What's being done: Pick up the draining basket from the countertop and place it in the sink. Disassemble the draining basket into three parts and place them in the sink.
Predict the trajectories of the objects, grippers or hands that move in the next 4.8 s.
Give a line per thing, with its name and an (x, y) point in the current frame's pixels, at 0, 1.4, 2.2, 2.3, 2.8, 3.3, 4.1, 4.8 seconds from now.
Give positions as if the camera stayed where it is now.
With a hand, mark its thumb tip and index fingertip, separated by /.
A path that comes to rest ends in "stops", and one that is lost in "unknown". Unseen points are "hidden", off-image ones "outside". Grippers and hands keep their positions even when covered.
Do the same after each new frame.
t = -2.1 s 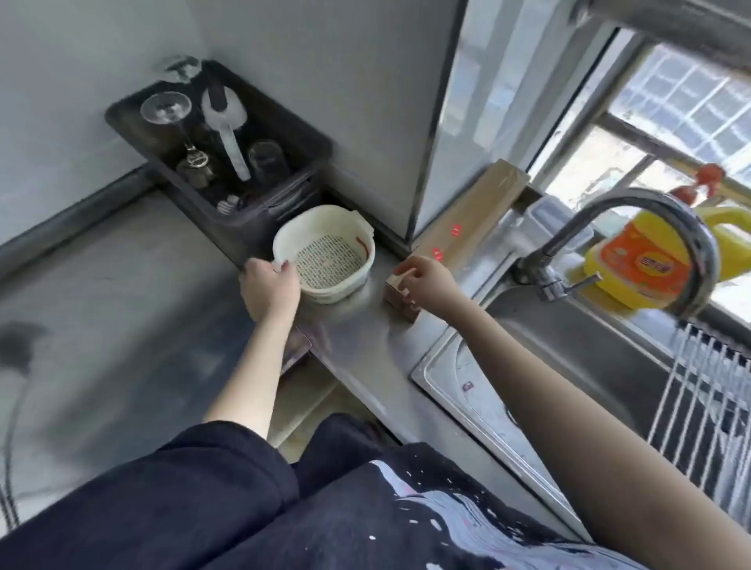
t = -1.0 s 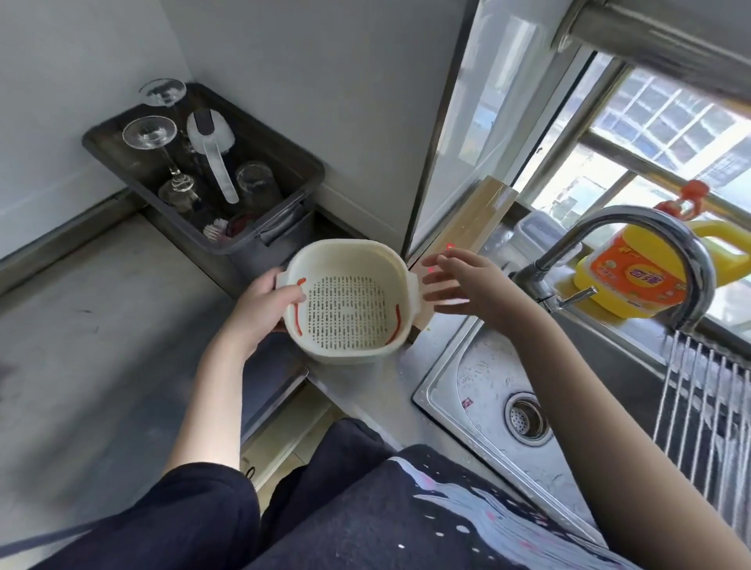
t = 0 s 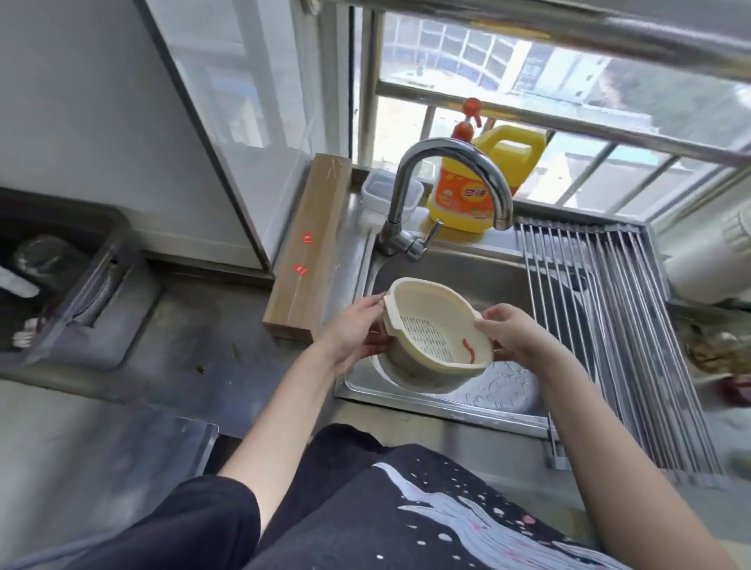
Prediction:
cream plastic strainer basket: (437, 328) (490, 227) (540, 210) (543, 216) (548, 234) (552, 241) stops
mint green strainer basket: (422, 362) (421, 293) (434, 305) (435, 306) (434, 306) (436, 307) (436, 311) (495, 303)
transparent plastic basin: (417, 377) (391, 309) (387, 318) (387, 318) (386, 318) (389, 318) (389, 325) (411, 333)
left hand: (388, 303)/(402, 302) (412, 331)/(405, 331) (399, 333)/(396, 330) (398, 333)/(395, 331) (401, 334)/(393, 334) (401, 334)/(393, 333) (387, 322)/(393, 332) (394, 329)/(393, 335)
right hand: (473, 324)/(478, 322) (417, 339)/(425, 336) (479, 329)/(490, 330) (479, 342)/(490, 340) (507, 362)/(512, 354) (431, 371)/(426, 380) (444, 368)/(449, 356) (485, 359)/(492, 357)

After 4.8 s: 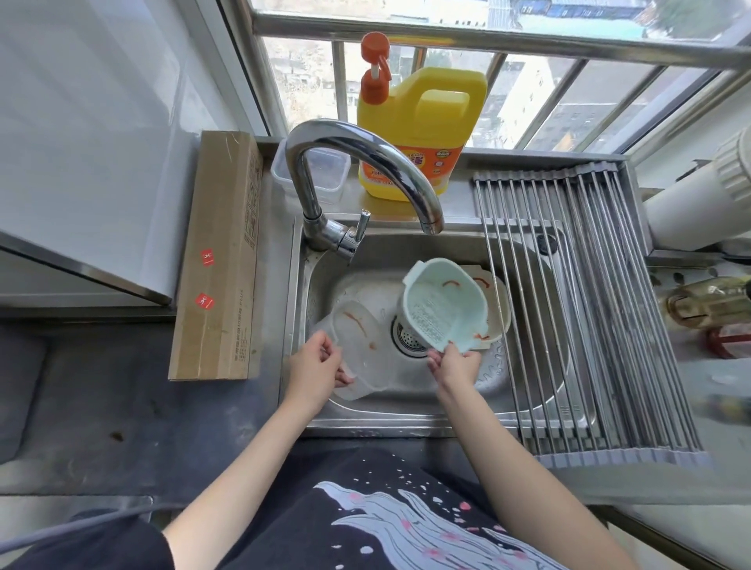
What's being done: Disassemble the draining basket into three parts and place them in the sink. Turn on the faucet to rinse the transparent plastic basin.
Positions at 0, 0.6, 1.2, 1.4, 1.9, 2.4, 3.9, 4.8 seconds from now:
mint green strainer basket: (445, 306) (487, 308) stops
transparent plastic basin: (356, 349) (370, 340) (376, 343) (384, 338) (402, 298) (412, 309) (423, 280) (450, 187)
left hand: (336, 347)/(333, 358) (334, 349)/(334, 357) (337, 344)/(338, 353) (335, 344)/(337, 350) (338, 350)/(337, 330) (340, 349)/(345, 335) (367, 280)/(362, 273) (368, 181)/(369, 175)
right hand: (448, 350)/(456, 347) (476, 327)/(479, 335) (414, 342)/(428, 352) (424, 345)/(436, 353) (447, 324)/(445, 321) (451, 339)/(441, 341) (500, 224)/(502, 269) (306, 20)/(328, 81)

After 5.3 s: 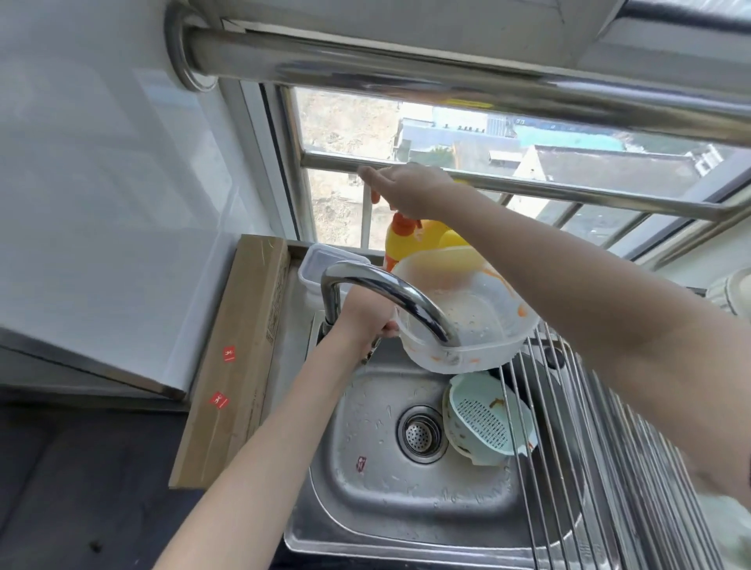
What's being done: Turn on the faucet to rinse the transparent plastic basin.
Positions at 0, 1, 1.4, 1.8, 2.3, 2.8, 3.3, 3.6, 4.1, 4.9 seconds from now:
transparent plastic basin: (464, 309) (462, 333) (408, 416) (407, 415) (422, 413) (428, 415) (437, 415) (439, 409) stops
left hand: (381, 298)/(392, 295) (401, 306)/(392, 316) (354, 401)/(339, 395) (352, 398)/(337, 398) (365, 401)/(358, 395) (371, 403)/(367, 395) (386, 406)/(385, 393) (392, 403)/(388, 389) (388, 397)/(384, 389) (388, 394)/(382, 397)
right hand: (359, 169)/(375, 206) (409, 106)/(390, 151) (418, 320)/(413, 322) (377, 326)/(376, 346) (385, 344)/(373, 360) (407, 343)/(396, 334) (459, 368)/(431, 377) (456, 367)/(431, 371) (438, 416)/(394, 391) (431, 428)/(386, 399)

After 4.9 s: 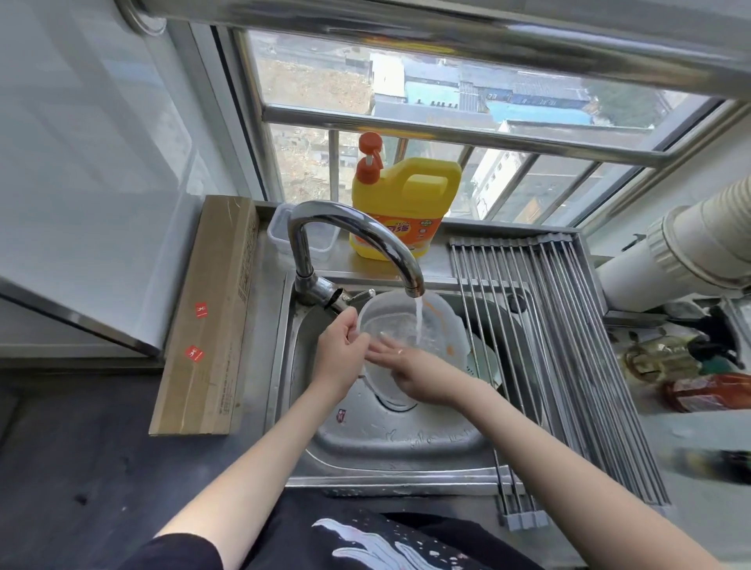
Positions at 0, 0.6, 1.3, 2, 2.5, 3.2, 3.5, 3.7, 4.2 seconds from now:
transparent plastic basin: (411, 344) (403, 346) (420, 331) (427, 302) (414, 319) (410, 351) (402, 348) (396, 341) (395, 345)
left hand: (360, 339)/(353, 339) (360, 348)/(370, 333) (378, 347)/(377, 309) (387, 337)/(384, 303) (387, 352)/(394, 355) (371, 377)/(379, 371) (362, 366)/(366, 362) (362, 368)/(363, 370) (358, 367)/(360, 365)
right hand: (402, 369)/(359, 345) (464, 318)/(446, 276) (404, 363)/(375, 342) (410, 346)/(400, 337) (426, 419)/(422, 401) (429, 360)/(428, 337) (403, 388)/(409, 368) (367, 370)/(362, 372) (406, 365)/(419, 352)

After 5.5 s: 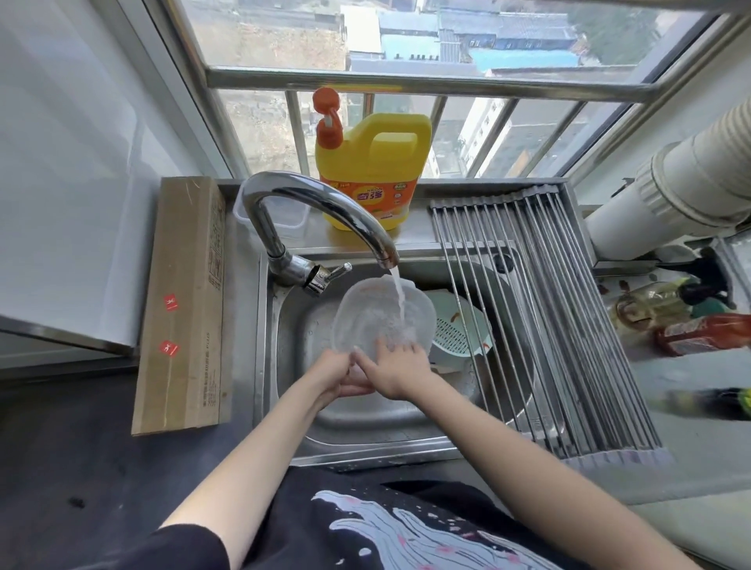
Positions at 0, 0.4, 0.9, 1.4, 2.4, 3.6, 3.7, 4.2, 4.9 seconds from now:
transparent plastic basin: (384, 322) (388, 333) (384, 339) (406, 339) (364, 348) (384, 323) (385, 311) (382, 319) (399, 316)
left hand: (355, 363)/(359, 362) (355, 360)/(373, 366) (345, 372)/(350, 365) (360, 369)/(371, 359) (362, 293)/(356, 292) (341, 309)/(340, 289) (337, 301)/(336, 293) (336, 305)/(335, 296) (359, 301)/(356, 297)
right hand: (355, 352)/(381, 333) (342, 345)/(348, 341) (390, 350)/(388, 327) (367, 351)/(378, 330) (360, 388)/(353, 393) (424, 330)/(398, 305) (419, 323)/(395, 287) (406, 345)/(394, 313) (402, 365)/(394, 360)

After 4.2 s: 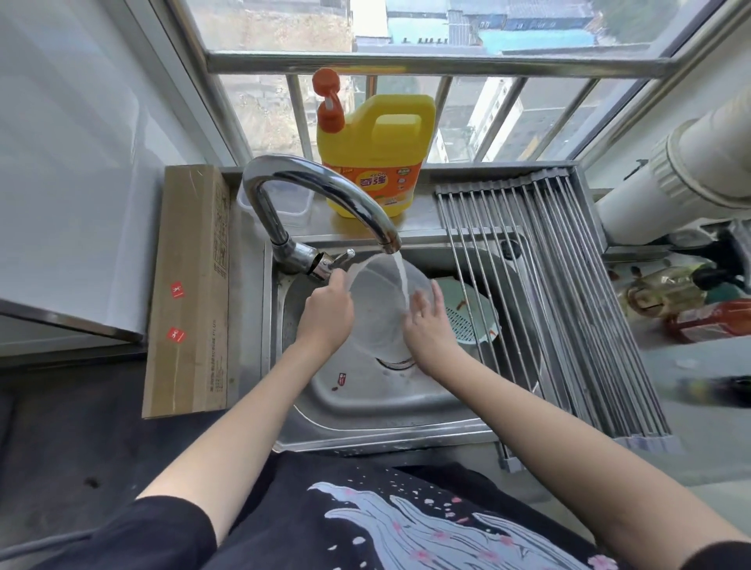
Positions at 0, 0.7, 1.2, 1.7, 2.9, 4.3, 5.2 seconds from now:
transparent plastic basin: (386, 307) (403, 303) (405, 298) (398, 300) (433, 316) (411, 295) (384, 310)
left hand: (340, 292)/(339, 283) (363, 288)/(360, 284) (362, 292)/(358, 289) (351, 301)/(348, 296) (399, 281)/(392, 293) (366, 281)/(359, 299) (335, 290)/(357, 314)
right hand: (411, 332)/(399, 301) (407, 352)/(399, 348) (426, 338)/(401, 304) (424, 351)/(407, 330) (422, 349)/(423, 357) (415, 342)/(405, 341) (436, 291)/(415, 294)

